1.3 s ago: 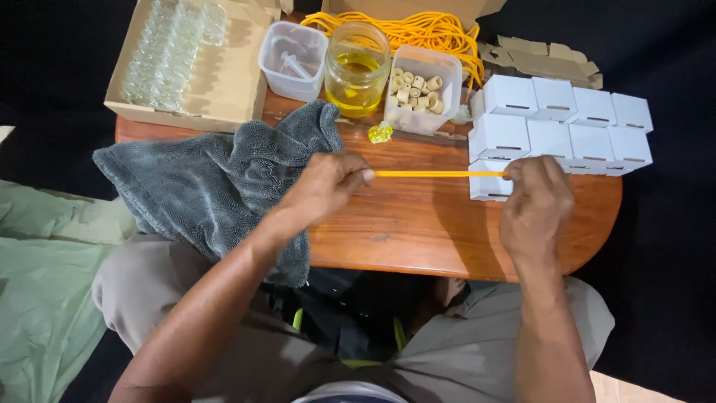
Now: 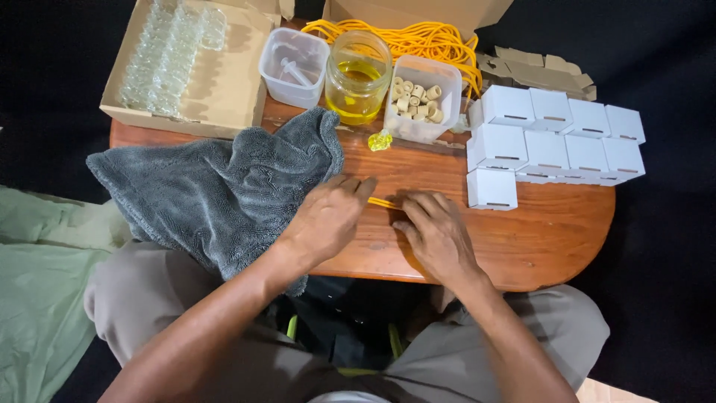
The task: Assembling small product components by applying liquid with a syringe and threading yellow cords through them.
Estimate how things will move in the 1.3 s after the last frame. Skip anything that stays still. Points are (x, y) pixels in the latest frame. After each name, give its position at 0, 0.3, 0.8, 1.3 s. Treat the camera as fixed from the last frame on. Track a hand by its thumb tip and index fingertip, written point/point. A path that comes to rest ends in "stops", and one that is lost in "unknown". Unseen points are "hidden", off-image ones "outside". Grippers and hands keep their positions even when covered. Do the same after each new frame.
yellow cord with wooden cap: (386, 204) (390, 201) (398, 203) (407, 211)
left hand: (354, 204)/(374, 182) (346, 209)/(355, 195) (378, 203)/(385, 197) (390, 213)/(391, 212)
right hand: (394, 222)/(400, 208) (435, 168)/(430, 158) (409, 100)/(403, 97) (402, 109)/(398, 90)

